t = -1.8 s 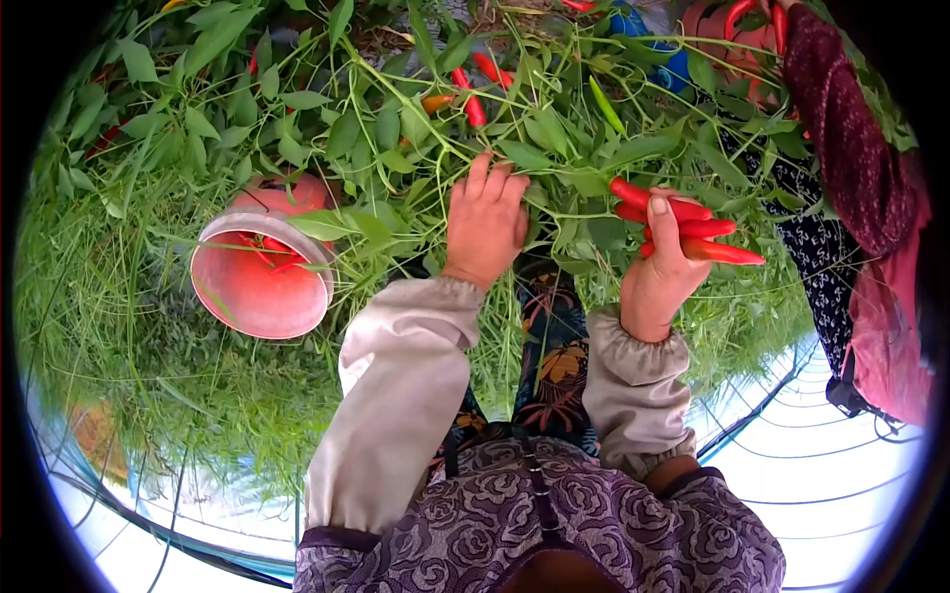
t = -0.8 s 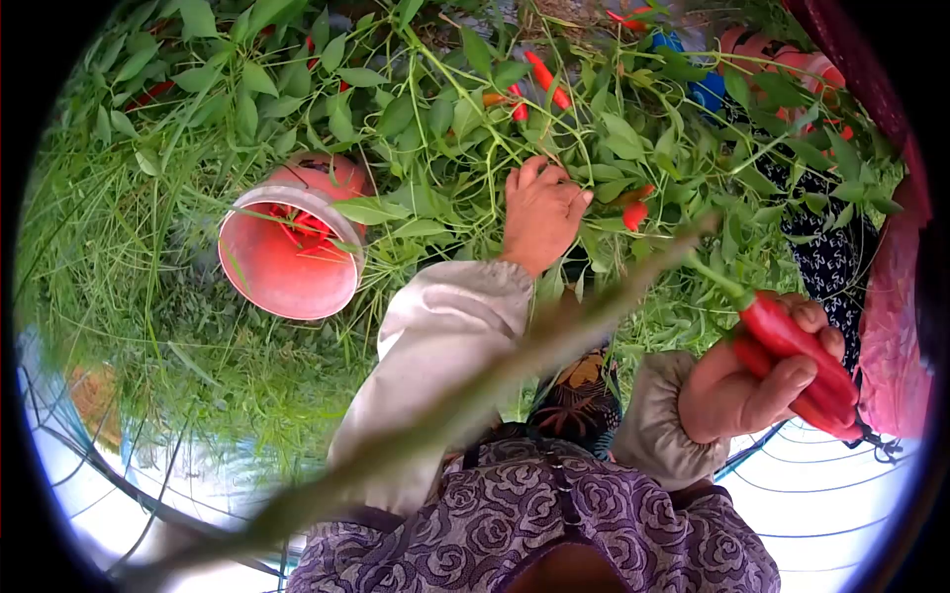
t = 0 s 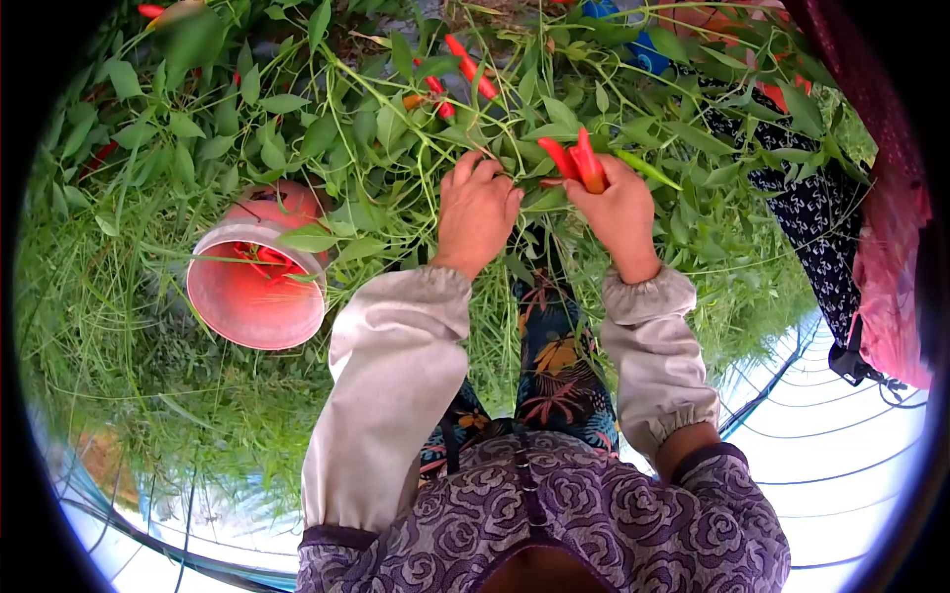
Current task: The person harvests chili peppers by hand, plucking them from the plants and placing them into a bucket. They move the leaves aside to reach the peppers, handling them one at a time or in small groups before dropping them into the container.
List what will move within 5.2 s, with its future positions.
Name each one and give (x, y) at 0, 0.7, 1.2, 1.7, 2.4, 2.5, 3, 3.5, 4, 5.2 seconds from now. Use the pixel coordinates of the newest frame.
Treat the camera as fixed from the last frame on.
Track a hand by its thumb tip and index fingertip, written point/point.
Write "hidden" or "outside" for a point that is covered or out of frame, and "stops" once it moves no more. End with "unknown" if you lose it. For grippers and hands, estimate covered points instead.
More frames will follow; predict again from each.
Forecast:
bunch of red chili peppers: (579, 163) (246, 332) hidden hidden hidden hidden hidden hidden hidden hidden
leafy chili plant branch: (419, 133) (409, 127) (413, 137) (420, 139) (409, 147) (409, 152) (407, 147) (419, 141) (419, 141) (374, 94)
red chili pepper: (471, 67) (471, 67) (473, 64) (650, 138) (483, 47) (454, 72) (459, 77) (595, 99) (560, 186) hidden
red chili pepper: (438, 93) (438, 93) (438, 93) (438, 93) (438, 93) (438, 93) (437, 57) (556, 144) (538, 247) hidden
left hand: (518, 191)/(507, 185) (515, 196)/(503, 184) (511, 199)/(500, 190) (515, 196)/(503, 190) (506, 209)/(494, 202) (502, 211)/(492, 203) (503, 210)/(493, 202) (510, 207)/(499, 198) (509, 212)/(495, 204) (485, 235)/(477, 212)
right hand: (580, 182)/(588, 166) (283, 360)/(260, 310) (464, 54)/(486, 46) (663, 130)/(662, 126) (476, 71)/(489, 84) (448, 88)/(456, 94) (437, 95)/(451, 100) (543, 101)/(560, 98) (531, 188)/(564, 167) (221, 96)/(213, 67)

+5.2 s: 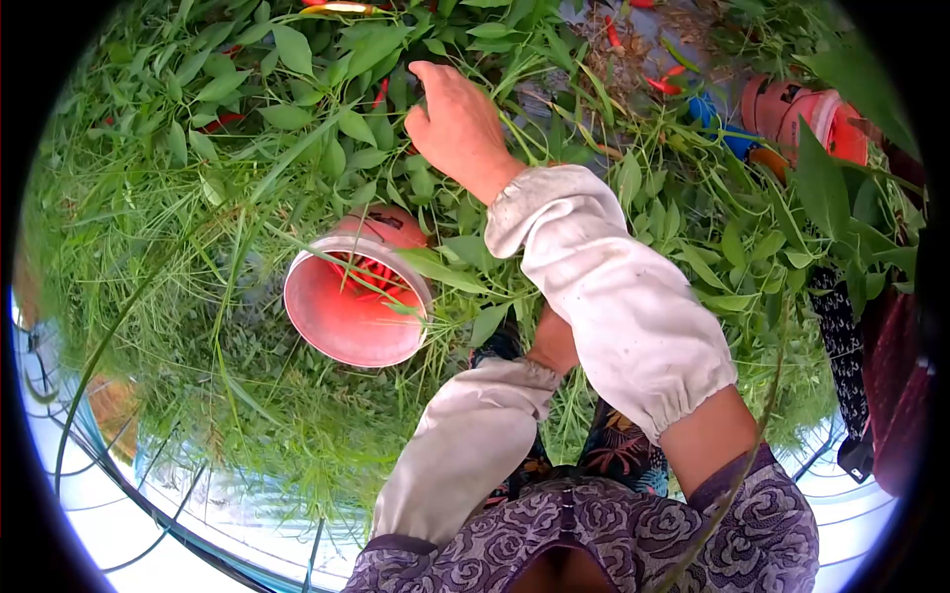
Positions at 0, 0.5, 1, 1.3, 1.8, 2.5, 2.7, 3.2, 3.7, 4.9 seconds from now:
pink plastic bucket: (359, 289) (359, 289) (359, 289) (351, 281) (363, 242) stops
leafy chili plant branch: (522, 156) (568, 148) (596, 154) (589, 156) (599, 162) (587, 151) (588, 153) (590, 154) (609, 163) (607, 169)
red chili pepper: hidden (493, 150) (493, 150) (493, 150) (482, 154) (500, 283) (496, 279) (437, 153) (401, 157) hidden
red chili pepper: hidden (417, 132) (417, 132) (417, 132) (417, 132) (417, 132) (417, 132) (413, 144) (409, 157) hidden
red chili pepper: hidden (490, 138) (490, 138) (490, 138) (490, 138) (490, 138) (490, 138) (490, 138) (490, 138) (480, 159)
left hand: (598, 301)/(595, 279) (602, 332)/(612, 314) (320, 211)/(322, 204) (420, 255)/(412, 240) (494, 165)/(486, 156) (503, 272)/(506, 250) (502, 266)/(500, 246) (457, 166)/(456, 166) (425, 153)/(425, 154) (466, 158)/(450, 144)
right hand: (411, 117)/(406, 85) (490, 180)/(479, 171) (547, 183)/(522, 167) (538, 193)/(515, 174) (533, 192)/(514, 173) (497, 196)/(496, 195) (476, 213)/(486, 211) (502, 215)/(500, 207) (508, 224)/(504, 216) (510, 220)/(509, 215)

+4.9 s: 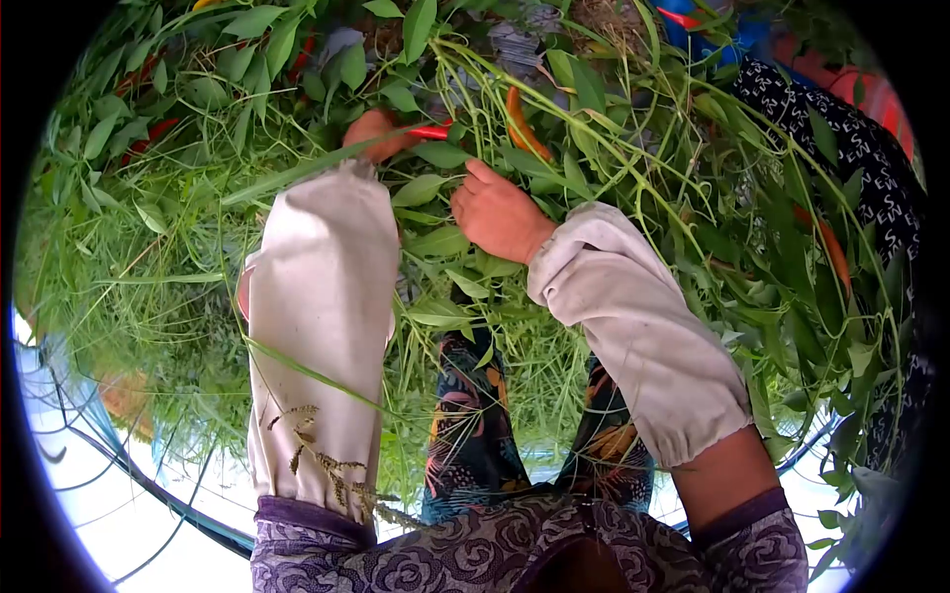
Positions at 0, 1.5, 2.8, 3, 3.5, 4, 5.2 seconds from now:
leafy chili plant branch: (606, 138) (586, 119) (555, 97) (557, 97) (571, 109) (571, 102) (550, 106)
red chili pepper: hidden (371, 109) (281, 288) hidden hidden hidden hidden
red chili pepper: (427, 133) (396, 133) hidden hidden hidden hidden hidden
red chili pepper: hidden hidden hidden hidden (315, 107) (382, 257) hidden
left hand: (419, 129)/(403, 112) (403, 113)/(402, 109) (281, 319)/(265, 297) (294, 143)/(296, 120) (332, 122)/(324, 119) (401, 233)/(394, 215) (300, 82)/(293, 82)
right hand: (472, 210)/(472, 202) (480, 221)/(478, 211) (489, 201)/(487, 193) (491, 203)/(489, 193) (496, 199)/(492, 189) (421, 209)/(394, 168) (446, 188)/(439, 181)

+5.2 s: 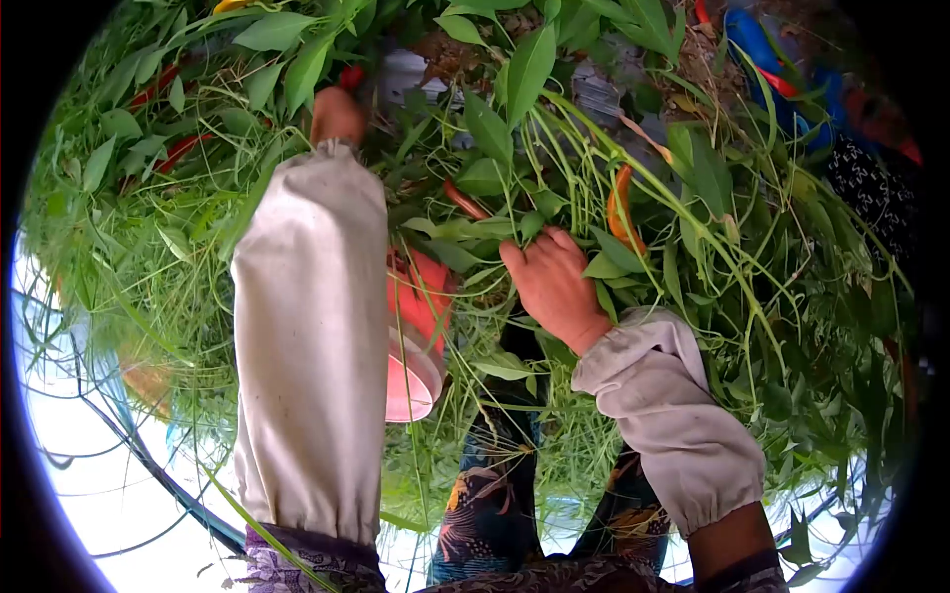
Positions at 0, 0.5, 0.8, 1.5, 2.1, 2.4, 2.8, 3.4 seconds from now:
leafy chili plant branch: (653, 181) (646, 181) (645, 183) (673, 189) stops
red chili pepper: hidden hidden hidden (288, 146) (314, 282) (310, 298) (277, 328) (274, 341)
long orange-red chili pepper: (350, 77) (343, 87) (352, 97) (345, 82) (392, 235) (421, 257) outside (269, 159)
left hand: (352, 102)/(344, 101) (330, 106)/(314, 96) (340, 137)/(332, 119) (341, 158)/(331, 148) (343, 267)/(320, 249) (334, 276)/(318, 266) (302, 296)/(283, 291) (295, 307)/(273, 302)
right hand: (522, 259)/(515, 250) (520, 259)/(512, 242) (521, 257)/(514, 239) (526, 264)/(499, 233) (440, 276)/(440, 209) (455, 225)/(438, 205) (586, 399)/(554, 368) (267, 175)/(259, 150)

